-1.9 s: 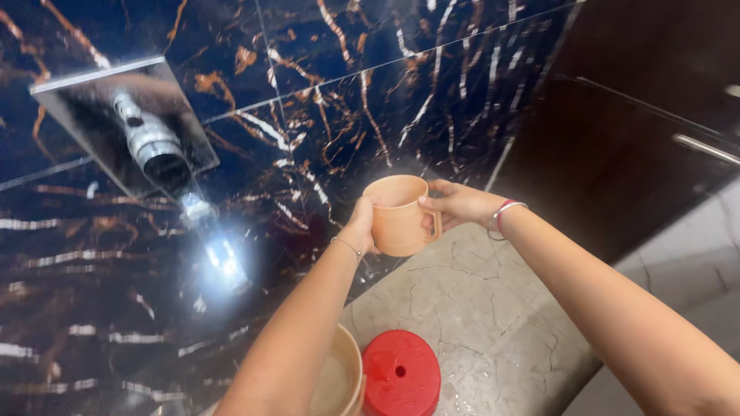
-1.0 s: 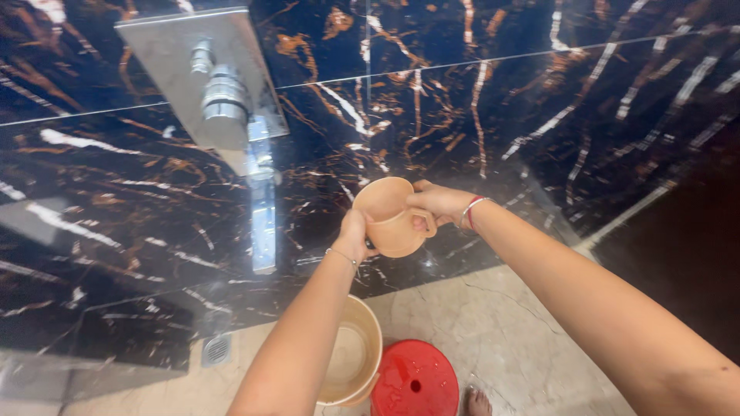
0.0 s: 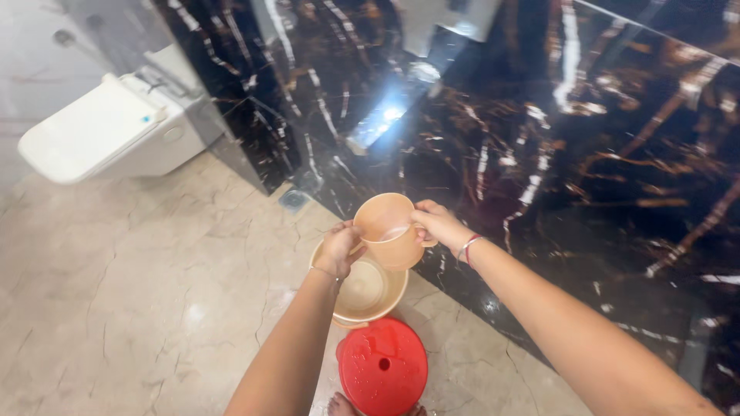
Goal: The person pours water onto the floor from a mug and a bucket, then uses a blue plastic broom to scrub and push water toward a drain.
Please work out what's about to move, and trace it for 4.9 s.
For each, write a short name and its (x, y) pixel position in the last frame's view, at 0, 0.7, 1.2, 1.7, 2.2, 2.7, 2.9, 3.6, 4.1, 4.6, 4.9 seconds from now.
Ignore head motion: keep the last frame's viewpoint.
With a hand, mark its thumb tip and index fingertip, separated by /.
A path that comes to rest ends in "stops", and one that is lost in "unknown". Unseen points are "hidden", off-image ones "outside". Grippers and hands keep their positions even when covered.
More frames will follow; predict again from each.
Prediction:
peach plastic mug: (390, 231) (374, 250) (362, 252) (369, 249) (371, 262) (366, 279) (373, 277) (258, 285) (308, 332) (150, 338) (57, 320)
left hand: (360, 231)/(359, 222) (348, 256)/(347, 252) (326, 270)/(302, 253) (330, 280)/(302, 252) (325, 277)/(292, 254) (325, 283)/(298, 270) (302, 352)/(279, 349) outside outside outside outside
right hand: (412, 216)/(410, 213) (387, 232)/(390, 226) (364, 231)/(366, 241) (360, 245)/(366, 242) (377, 254)/(367, 249) (387, 266)/(381, 262) (400, 264)/(395, 258) (280, 269)/(270, 259) (319, 305)/(312, 305) (159, 313)/(157, 319) (79, 296)/(74, 289)

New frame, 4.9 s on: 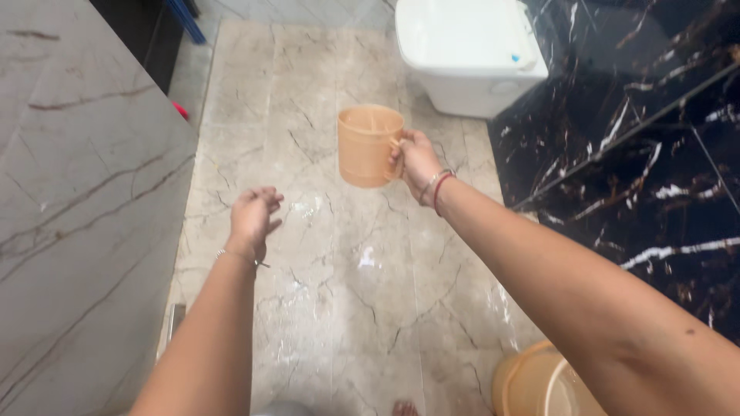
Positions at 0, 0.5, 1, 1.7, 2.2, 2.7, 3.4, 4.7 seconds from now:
peach plastic mug: (370, 146) (396, 227) (362, 119) (357, 249) (340, 109) (444, 138) (620, 282) (553, 274)
beige plastic bucket: (546, 384) (546, 384) (546, 384) (546, 384) (546, 384) (546, 384) (546, 384) (571, 326)
left hand: (272, 193)/(275, 189) (296, 204)/(299, 201) (264, 185)/(268, 183) (274, 223)/(273, 221) (263, 191)/(264, 188) (349, 189)/(350, 187) (541, 229)/(541, 230) (542, 249)/(531, 236)
right hand: (402, 144)/(397, 132) (415, 207)/(410, 211) (387, 107)/(380, 109) (378, 222)/(374, 231) (373, 56)/(369, 75) (485, 110)/(475, 115) (652, 260)/(639, 262) (572, 269)/(571, 263)

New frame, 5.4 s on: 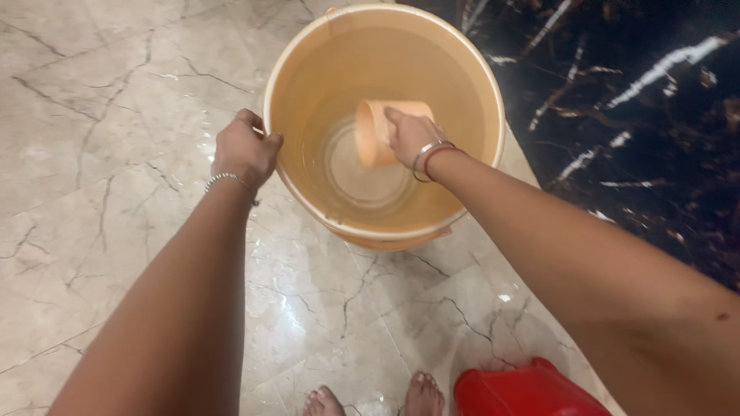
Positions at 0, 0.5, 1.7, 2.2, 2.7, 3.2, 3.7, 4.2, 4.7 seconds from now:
peach plastic mug: (390, 132) (393, 166) (348, 86) outside outside outside outside outside outside
beige plastic bucket: (384, 124) (386, 142) (409, 190) (409, 190) (409, 190) (409, 190) hidden hidden hidden
left hand: (277, 139)/(259, 131) (259, 160)/(246, 144) outside outside outside outside outside outside outside
right hand: (391, 137)/(386, 108) (389, 179)/(382, 159) (436, 61)/(405, 42) outside outside outside outside outside outside

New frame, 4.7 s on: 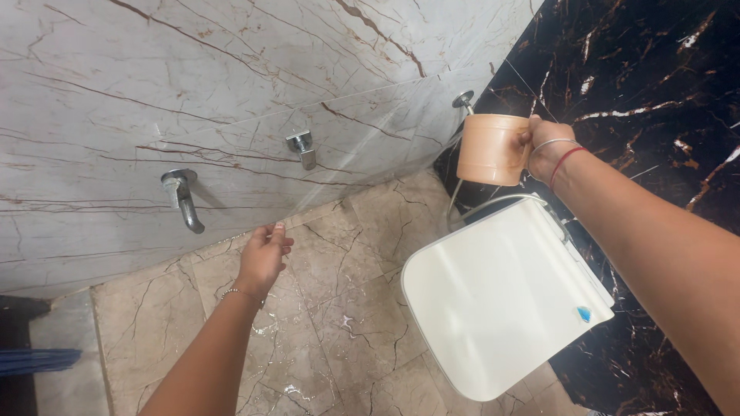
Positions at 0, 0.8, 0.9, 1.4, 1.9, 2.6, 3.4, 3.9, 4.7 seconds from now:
peach plastic mug: (494, 149) (504, 142) (501, 143) (486, 145) (493, 140) (495, 150) (517, 140) (528, 144) (435, 173)
left hand: (281, 227)/(281, 230) (270, 230)/(275, 239) (266, 230)/(271, 240) (233, 247)/(240, 255) (304, 208)/(307, 217) (414, 155)/(415, 165) (389, 158)/(390, 170) (383, 164)/(386, 177) (249, 217)/(259, 229)
right hand: (533, 116)/(526, 123) (542, 120)/(537, 120) (540, 121)/(533, 120) (524, 119)/(517, 121) (526, 120)/(519, 120) (525, 116)/(522, 123) (552, 105)/(544, 118) (566, 118)/(560, 121) (451, 138)/(446, 149)

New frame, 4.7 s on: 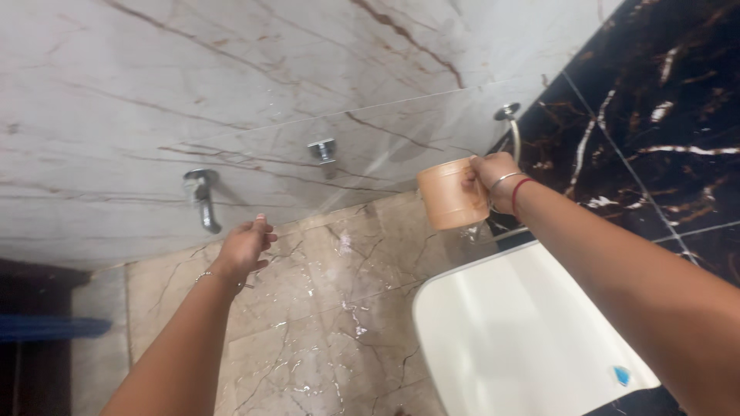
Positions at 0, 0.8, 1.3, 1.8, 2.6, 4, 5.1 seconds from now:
peach plastic mug: (453, 193) (308, 214) (223, 236) (187, 244) (416, 284) outside outside
left hand: (262, 218)/(271, 231) (164, 276)/(179, 284) (77, 323)/(104, 324) (24, 354)/(58, 352) (247, 263)/(257, 270) outside outside
right hand: (473, 158)/(467, 169) (315, 174)/(315, 185) (207, 187)/(217, 206) (130, 185)/(163, 212) (414, 246)/(439, 248) outside outside

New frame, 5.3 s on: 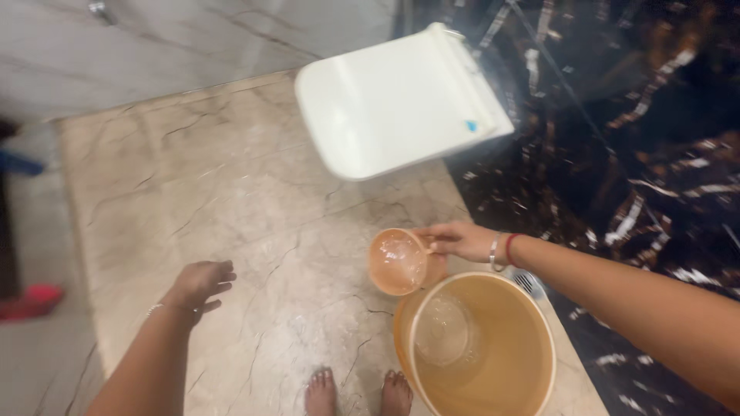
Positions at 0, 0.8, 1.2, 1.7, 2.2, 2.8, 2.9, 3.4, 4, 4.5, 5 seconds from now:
peach plastic mug: (402, 261) (287, 355) (292, 354) outside outside outside outside outside outside outside outside
left hand: (229, 266)/(231, 269) outside outside outside outside outside outside outside outside outside outside
right hand: (432, 249)/(414, 233) (304, 332)/(285, 318) (293, 340)/(276, 327) outside outside outside outside outside outside outside outside

